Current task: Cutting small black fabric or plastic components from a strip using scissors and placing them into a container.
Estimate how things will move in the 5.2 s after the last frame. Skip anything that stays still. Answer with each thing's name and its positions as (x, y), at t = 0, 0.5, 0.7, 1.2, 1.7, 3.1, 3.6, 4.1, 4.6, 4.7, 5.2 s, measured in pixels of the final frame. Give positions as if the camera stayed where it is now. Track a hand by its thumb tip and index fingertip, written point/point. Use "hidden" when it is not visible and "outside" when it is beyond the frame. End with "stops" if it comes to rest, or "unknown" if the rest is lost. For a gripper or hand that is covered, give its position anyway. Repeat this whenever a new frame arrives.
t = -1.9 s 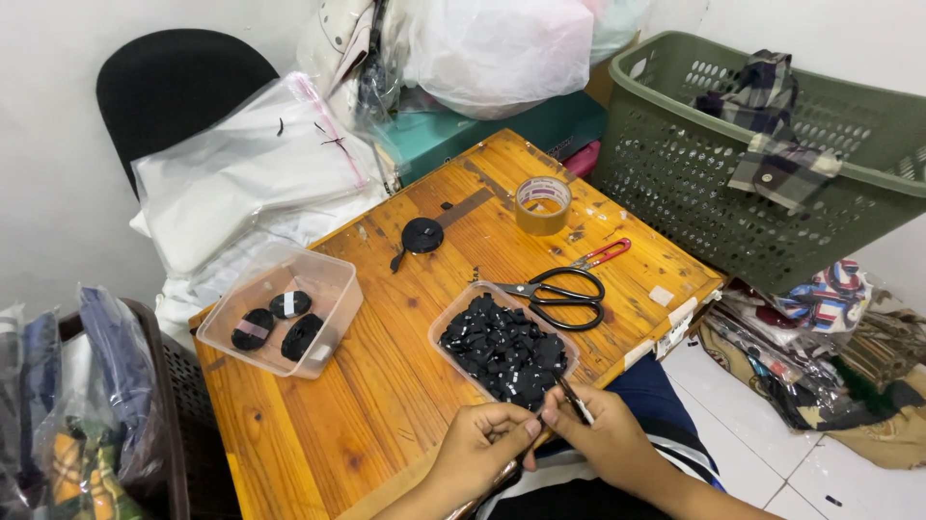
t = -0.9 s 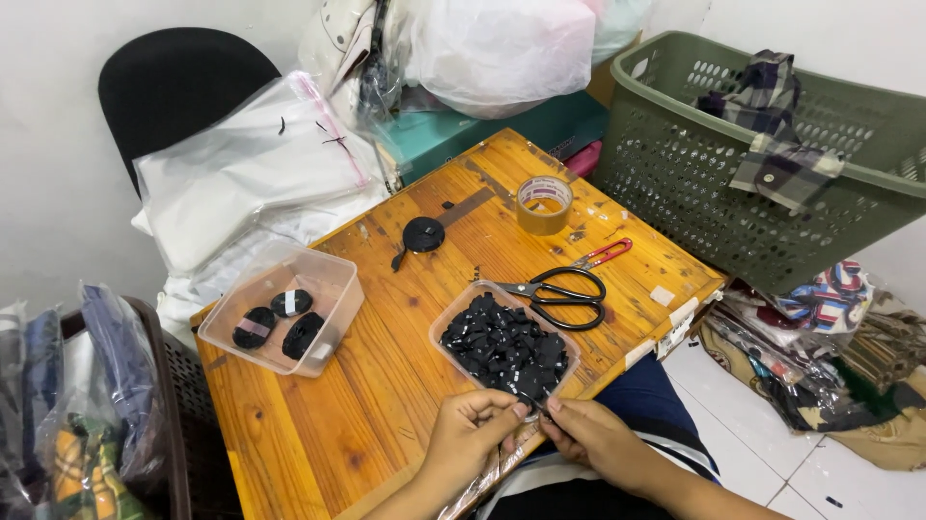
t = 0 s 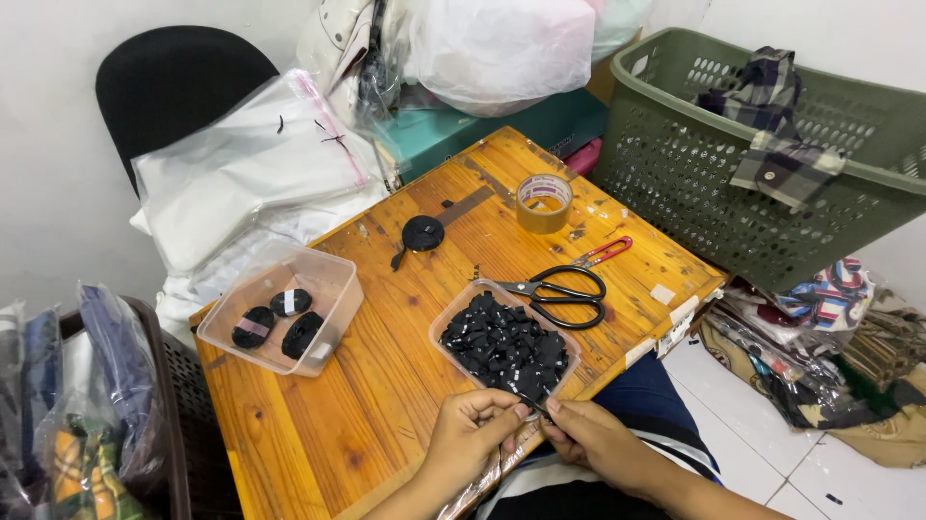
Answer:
small thread snips: (544, 412) (544, 413) (544, 411) (543, 411) (574, 404) (550, 413) stops
left hand: (527, 409)/(531, 417) (527, 409)/(531, 417) (527, 409)/(531, 417) (527, 409)/(533, 414) (544, 426)/(545, 436) (528, 409)/(533, 416) stops
right hand: (548, 401)/(563, 441) (547, 400)/(566, 442) (547, 400)/(561, 441) (548, 402)/(565, 440) (539, 413)/(546, 425) (550, 399)/(569, 440) stops

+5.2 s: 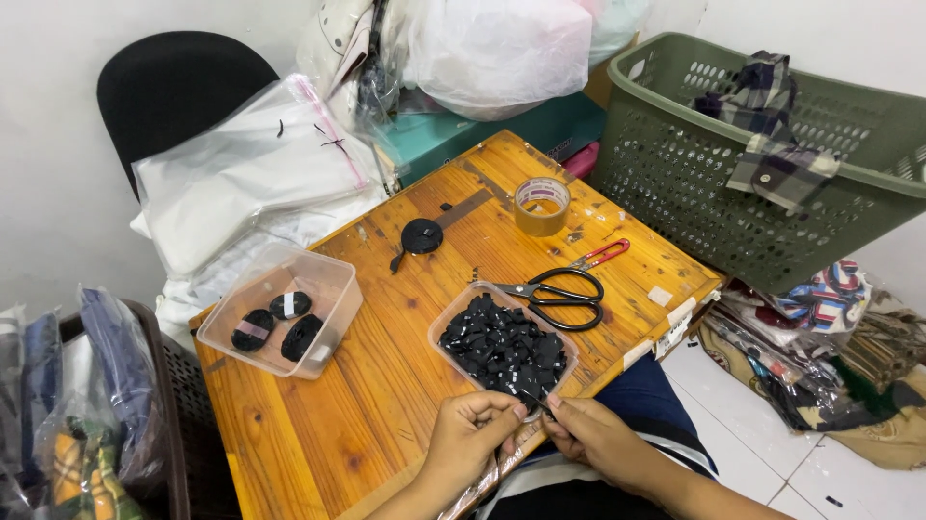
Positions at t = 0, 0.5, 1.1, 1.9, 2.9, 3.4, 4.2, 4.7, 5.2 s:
small thread snips: (547, 412) (551, 410) (581, 384) (544, 413) (565, 402) (590, 387) (551, 409) (543, 412) (541, 412)
black fabric label strip: (521, 419) (520, 417) (535, 409) (519, 417) (518, 416) (545, 414) (507, 402) (520, 416) (518, 417)
left hand: (525, 409)/(531, 414) (523, 406)/(527, 415) (532, 418)/(535, 424) (522, 406)/(526, 416) (522, 403)/(526, 414) (544, 433)/(544, 432) (511, 397)/(520, 395) (522, 407)/(529, 413) (521, 408)/(528, 415)
right hand: (549, 397)/(568, 439) (551, 393)/(573, 434) (553, 396)/(556, 401) (545, 401)/(561, 440) (566, 386)/(553, 423) (559, 394)/(559, 400) (553, 393)/(562, 438) (549, 401)/(563, 443) (548, 403)/(565, 440)

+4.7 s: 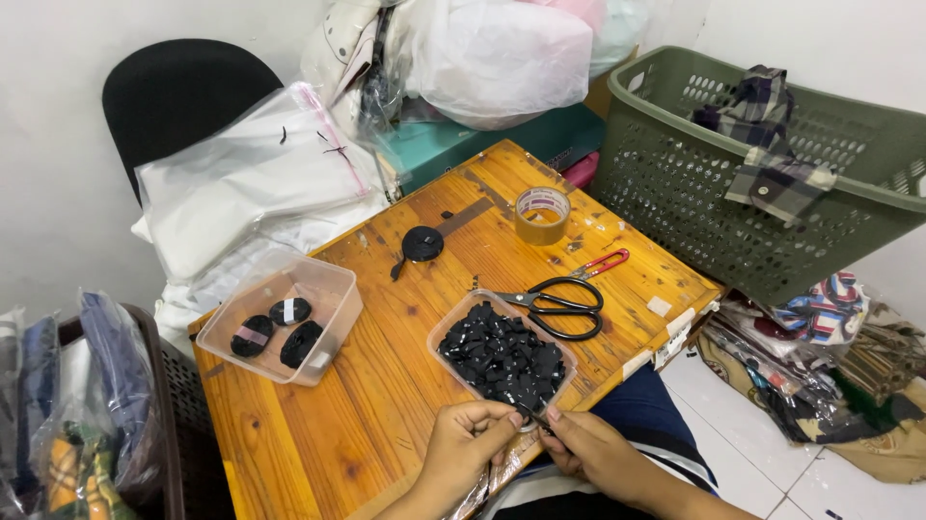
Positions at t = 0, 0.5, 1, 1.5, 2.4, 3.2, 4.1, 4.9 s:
small thread snips: (541, 422) (540, 422) (541, 421) (542, 421) (556, 412) (585, 401) (544, 419) (545, 420)
right hand: (548, 411)/(561, 454) (546, 413)/(563, 451) (548, 410)/(565, 451) (548, 407)/(563, 453) (557, 398)/(563, 439) (593, 382)/(553, 417) (547, 408)/(563, 448) (547, 407)/(563, 450)

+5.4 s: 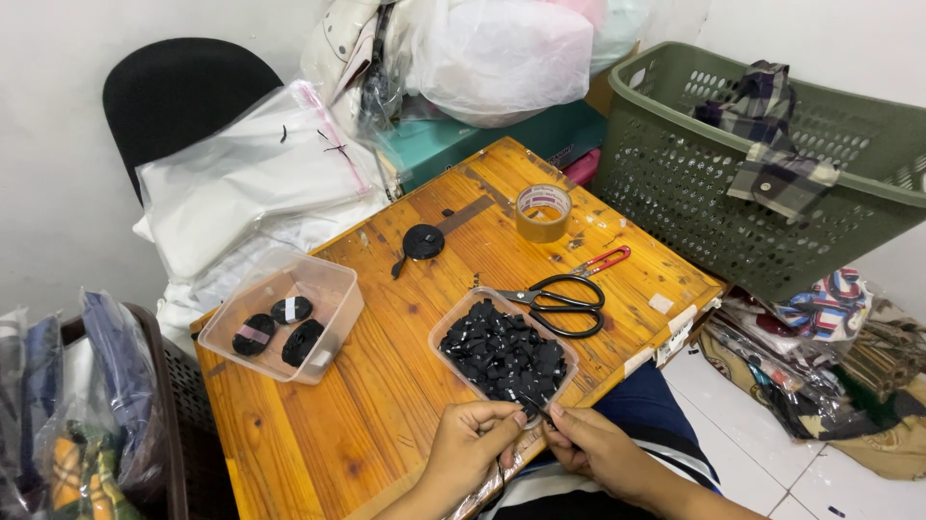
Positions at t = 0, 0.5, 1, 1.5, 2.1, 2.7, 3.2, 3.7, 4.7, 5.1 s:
small thread snips: (547, 417) (547, 417) (547, 417) (546, 416) (543, 417) (544, 417) (547, 417) (545, 415) (581, 407) (547, 417)
right hand: (549, 406)/(570, 447) (551, 404)/(567, 447) (550, 402)/(571, 444) (549, 406)/(574, 440) (548, 407)/(575, 443) (548, 406)/(574, 447) (551, 402)/(570, 446) (551, 404)/(577, 444) (581, 388)/(555, 428) (551, 407)/(560, 450)

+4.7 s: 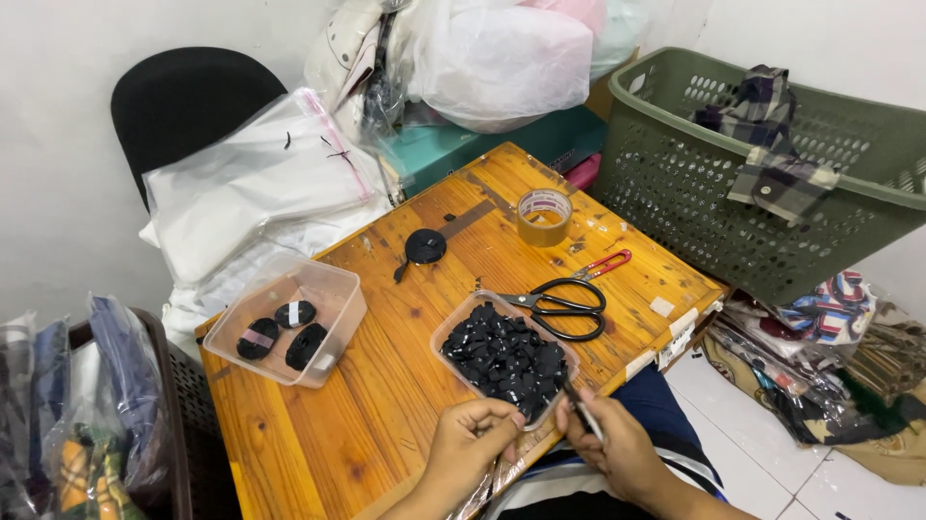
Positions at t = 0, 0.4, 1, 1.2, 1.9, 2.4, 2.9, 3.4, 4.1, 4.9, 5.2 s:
small thread snips: (582, 410) (548, 420) stops
right hand: (582, 392)/(556, 431) (551, 410)/(561, 453) (551, 411)/(570, 451) stops

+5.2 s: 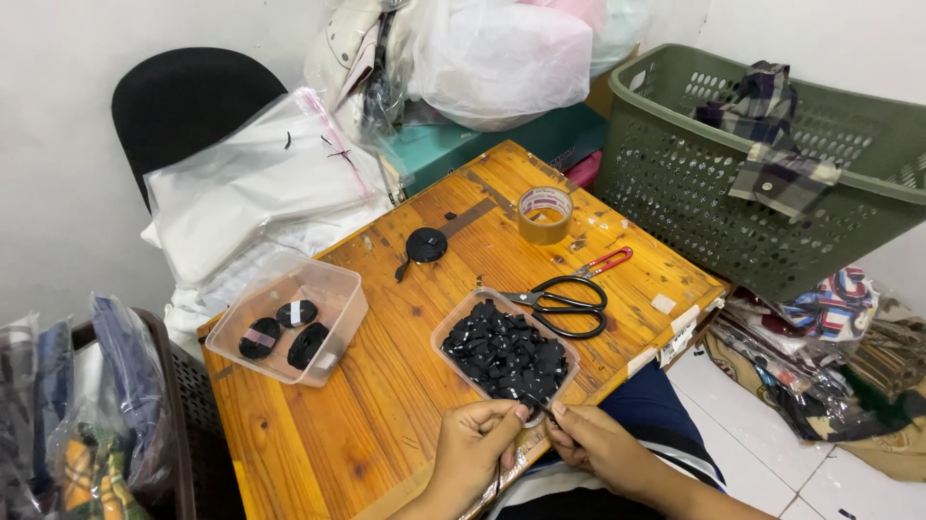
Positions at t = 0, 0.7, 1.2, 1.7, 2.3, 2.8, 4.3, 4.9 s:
small thread snips: (550, 415) (580, 403) (573, 399) (569, 403) (582, 400) (581, 375) (581, 428) (602, 381)
black fabric label strip: (522, 420) (525, 415) (533, 414) (532, 431) (541, 427) (519, 417) (529, 433) (551, 421)
left hand: (526, 409)/(536, 415) (523, 411)/(533, 409) (527, 425)/(543, 427) (536, 420)/(544, 415) (538, 431)/(543, 427) (521, 410)/(524, 413) (530, 425)/(532, 442) (542, 431)/(540, 435)
right hand: (554, 405)/(571, 449) (551, 407)/(538, 414) (542, 407)/(529, 404) (527, 439)/(547, 433) (552, 415)/(561, 427) (554, 374)/(535, 357) (529, 452)/(532, 438) (564, 396)/(573, 397)

